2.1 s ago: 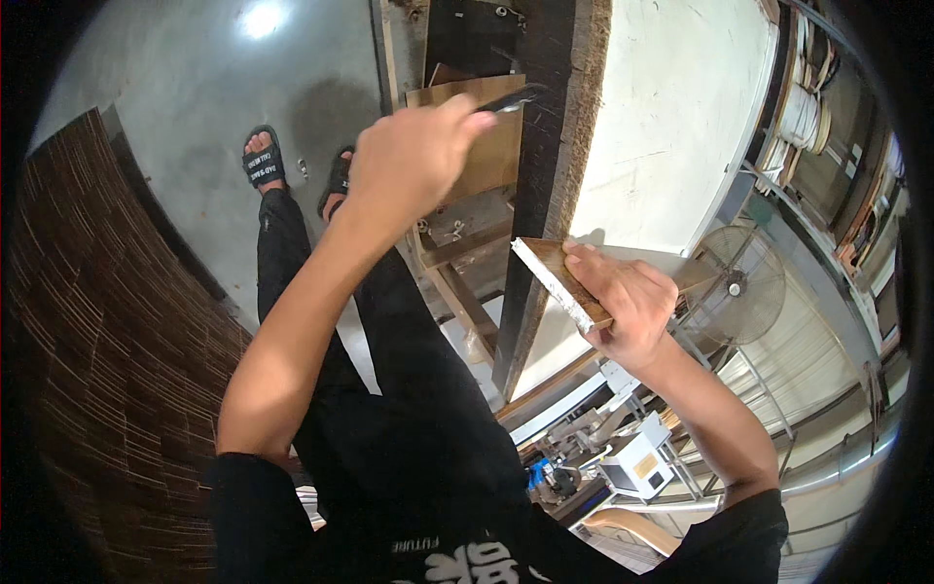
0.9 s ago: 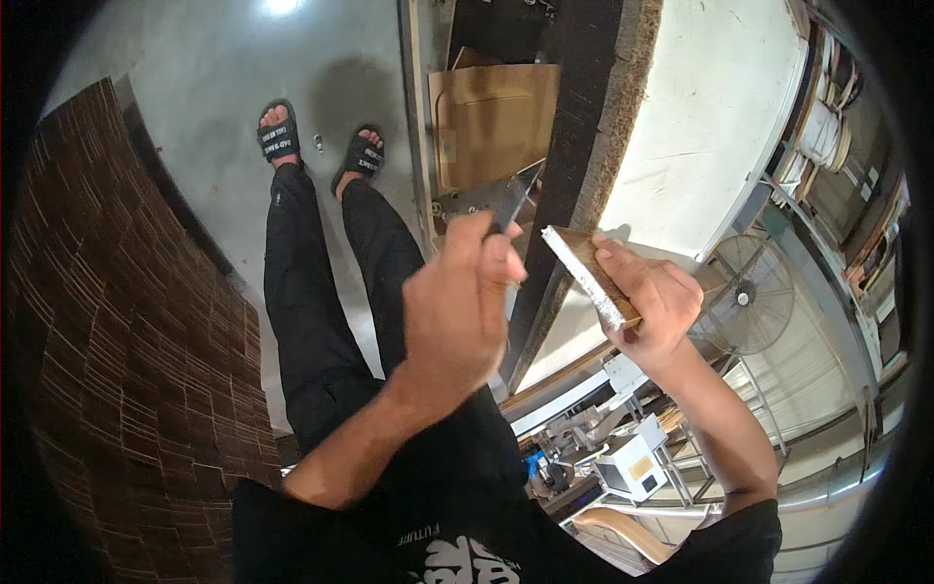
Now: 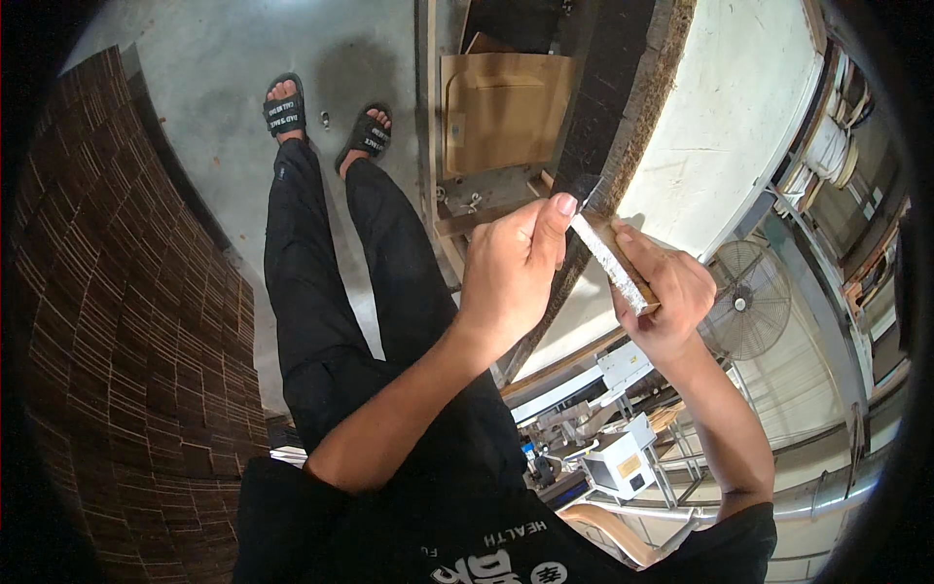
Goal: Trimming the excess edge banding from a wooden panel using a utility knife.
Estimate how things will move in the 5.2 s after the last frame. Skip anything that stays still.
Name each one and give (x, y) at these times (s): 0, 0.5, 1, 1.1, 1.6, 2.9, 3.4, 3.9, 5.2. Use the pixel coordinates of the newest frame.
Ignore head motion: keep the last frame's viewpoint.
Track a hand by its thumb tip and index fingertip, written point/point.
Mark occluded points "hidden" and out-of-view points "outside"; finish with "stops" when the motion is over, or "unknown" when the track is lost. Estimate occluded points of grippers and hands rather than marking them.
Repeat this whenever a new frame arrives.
blue-handled utility knife: (566, 209) (563, 207) (570, 221) (569, 215) (569, 197) (587, 240) (572, 206) (600, 261) (601, 244)
left hand: (567, 195)/(553, 255) (560, 198)/(543, 256) (565, 217)/(543, 275) (564, 206)/(545, 267) (560, 191)/(548, 242) (579, 247)/(569, 279) (564, 207)/(555, 244) (594, 268)/(580, 296) (596, 249)/(577, 279)

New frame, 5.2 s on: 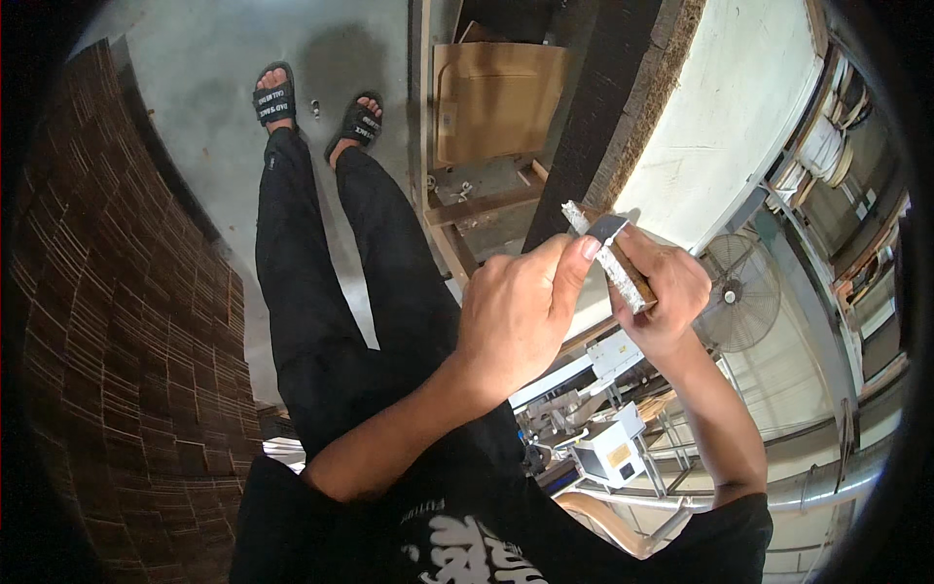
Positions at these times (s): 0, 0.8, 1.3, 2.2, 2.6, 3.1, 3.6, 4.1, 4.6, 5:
blue-handled utility knife: (595, 238) (595, 242) (535, 181) (570, 23) (422, 24) (498, 204) (540, 239) (572, 264) (552, 278) (557, 285)
left hand: (591, 243)/(571, 272) (589, 248)/(575, 273) (506, 185)/(525, 241) (631, 41)/(608, 29) (501, 27)/(500, 12) (500, 178)/(504, 225) (561, 183)/(559, 244) (554, 284)/(556, 267) (565, 273)/(560, 253) (565, 281)/(561, 261)

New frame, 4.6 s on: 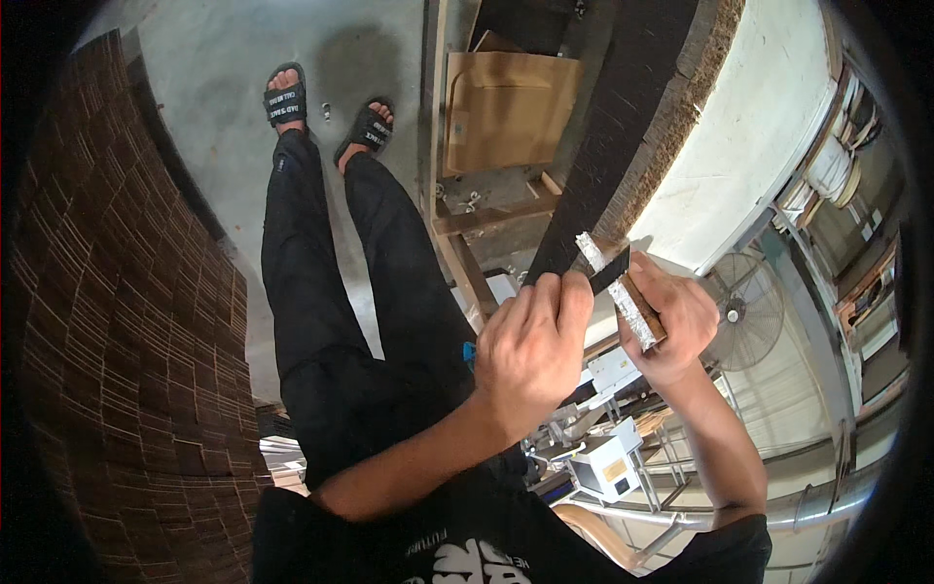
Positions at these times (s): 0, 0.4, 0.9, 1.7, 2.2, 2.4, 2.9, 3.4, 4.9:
blue-handled utility knife: (562, 302) (567, 310) (568, 285) (560, 290) (582, 281) (497, 255) (611, 155) (560, 100) (559, 271)
wooden panel with white end: (630, 293) (633, 295) (634, 283) (629, 275) (643, 262) (640, 258) (640, 272) stops
left hand: (575, 298)/(571, 278) (575, 306)/(572, 285) (572, 284)/(569, 271) (566, 283)/(567, 273) (591, 274)/(588, 273) (520, 220)/(514, 210) (649, 153)/(613, 157) (550, 105)/(533, 88) (568, 269)/(571, 249)
right hand: (622, 297)/(637, 264) (622, 303)/(637, 267) (627, 296)/(637, 262) (629, 288)/(638, 256) (642, 277)/(652, 244) (637, 275)/(648, 243) (627, 285)/(636, 249) (636, 291)/(644, 253) (632, 278)/(649, 251)

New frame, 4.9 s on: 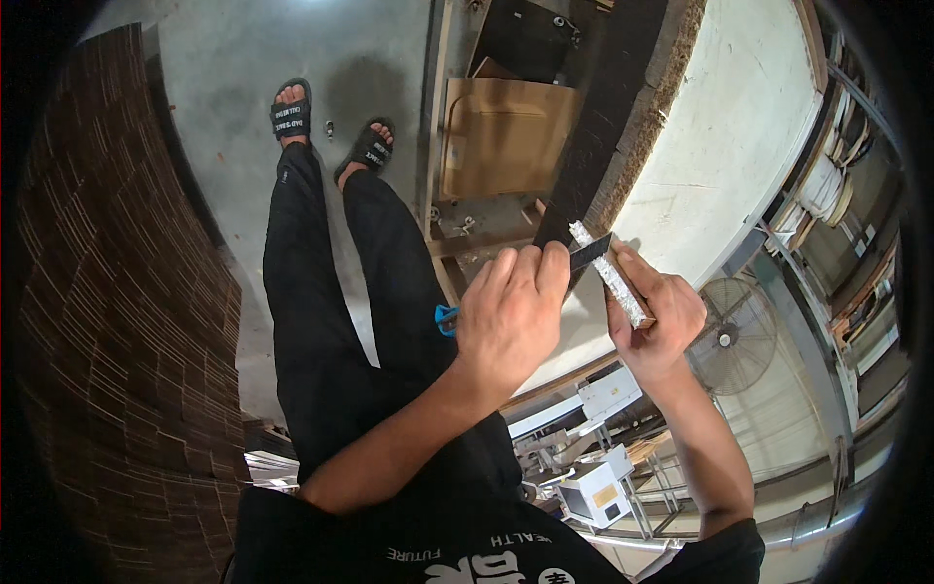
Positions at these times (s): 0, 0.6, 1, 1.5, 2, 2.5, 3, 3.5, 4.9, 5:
blue-handled utility knife: (540, 277) (533, 276) (542, 282) (539, 279) (517, 272) (480, 248) (523, 213) (503, 207) (558, 218) (586, 240)
wooden panel with white end: (619, 277) (617, 281) (619, 282) (619, 282) (614, 280) (614, 271) (613, 274) (613, 272) (606, 264) (609, 274)
left hand: (549, 276)/(552, 256) (546, 275)/(548, 257) (554, 278)/(555, 273) (555, 279)/(553, 275) (532, 267)/(532, 263) (502, 231)/(499, 225) (576, 210)/(566, 198) (504, 208)/(512, 209) (540, 263)/(560, 198) (549, 277)/(578, 215)

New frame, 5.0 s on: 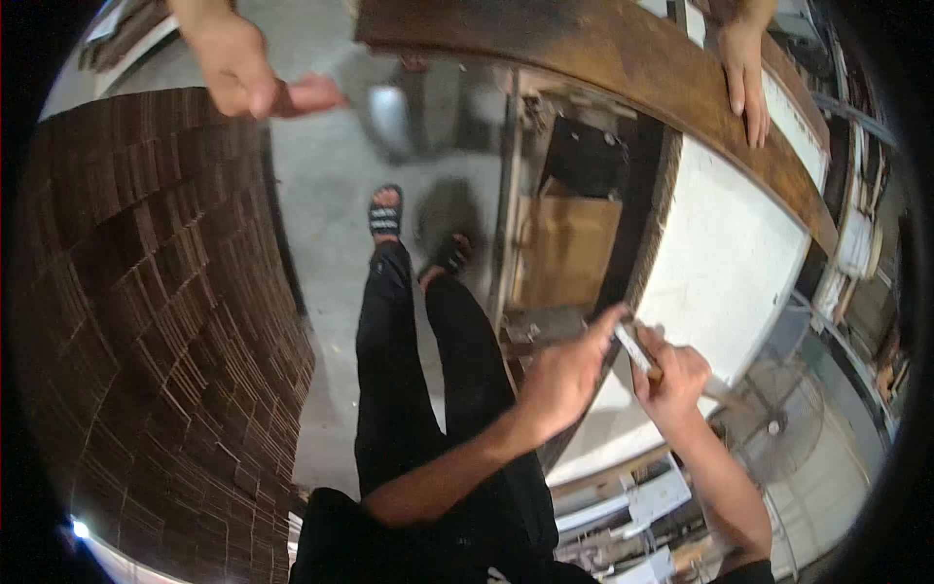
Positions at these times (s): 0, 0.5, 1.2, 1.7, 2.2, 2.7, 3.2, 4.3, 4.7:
blue-handled utility knife: (619, 321) (622, 326) hidden hidden (487, 308) (370, 141) (393, 107) (408, 126) (398, 155)
wooden panel with white end: (639, 349) (642, 342) (642, 328) (648, 328) (659, 325) (676, 341) stops
long brown wooden panel: (671, 80) (671, 80) (671, 80) (671, 80) (671, 80) (671, 80) (630, 28) outside (625, 4)
left hand: (591, 352)/(612, 302) (601, 352)/(625, 301) (631, 379)/(660, 326) (632, 419)/(668, 366) (499, 317)/(487, 284) (419, 128)/(391, 102) (418, 64)/(418, 43) (409, 68)/(358, 58) (418, 84)/(358, 67)
right hand: (647, 364)/(646, 334) (637, 356)/(646, 328) (643, 353)/(649, 329) (648, 353)/(653, 332) (644, 344)/(673, 316) (653, 229)/(709, 114) (641, 131)/(649, 11) (650, 134)/(665, 7) unknown

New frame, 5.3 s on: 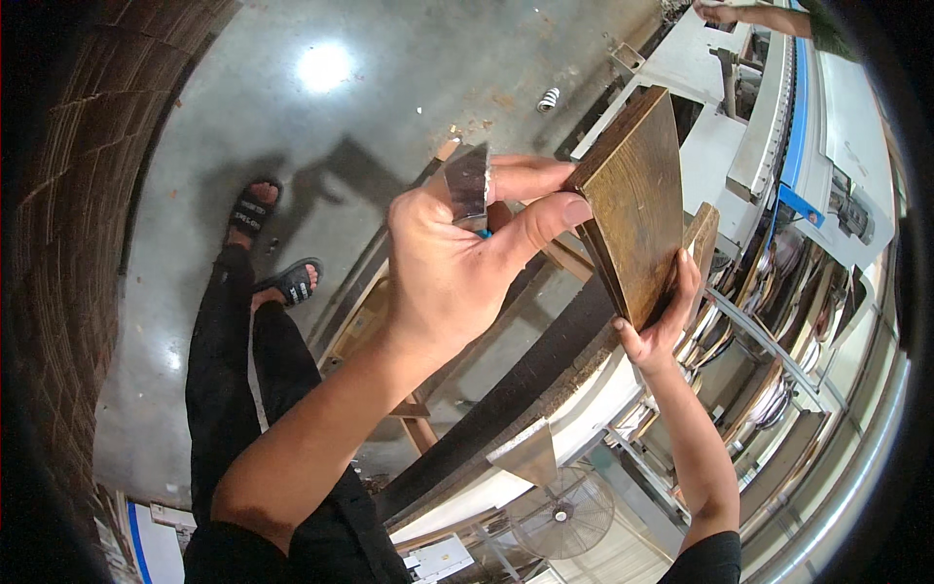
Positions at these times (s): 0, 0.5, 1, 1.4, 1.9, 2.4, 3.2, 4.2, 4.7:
blue-handled utility knife: (470, 209) (468, 207) (473, 211) (402, 278) (292, 351) (271, 373) (247, 421) (346, 520) hidden
long brown wooden panel: (639, 204) (637, 208) (635, 210) (618, 204) (611, 185) (598, 234) (648, 282) (703, 408) (703, 408)
left hand: (578, 217)/(565, 166) (561, 197)/(554, 177) (564, 186)/(553, 171) (440, 244)/(461, 254) (313, 329)/(327, 332) (289, 351)/(302, 349) (258, 389)/(276, 384) (397, 531)/(368, 498) outside
right hand: (610, 322)/(684, 251) (609, 322)/(683, 251) (609, 322)/(682, 252) (603, 319)/(661, 257) (605, 309)/(665, 250) (609, 353)/(640, 292) (654, 314)/(672, 289) (476, 512)/(482, 505) (506, 480)/(502, 469)

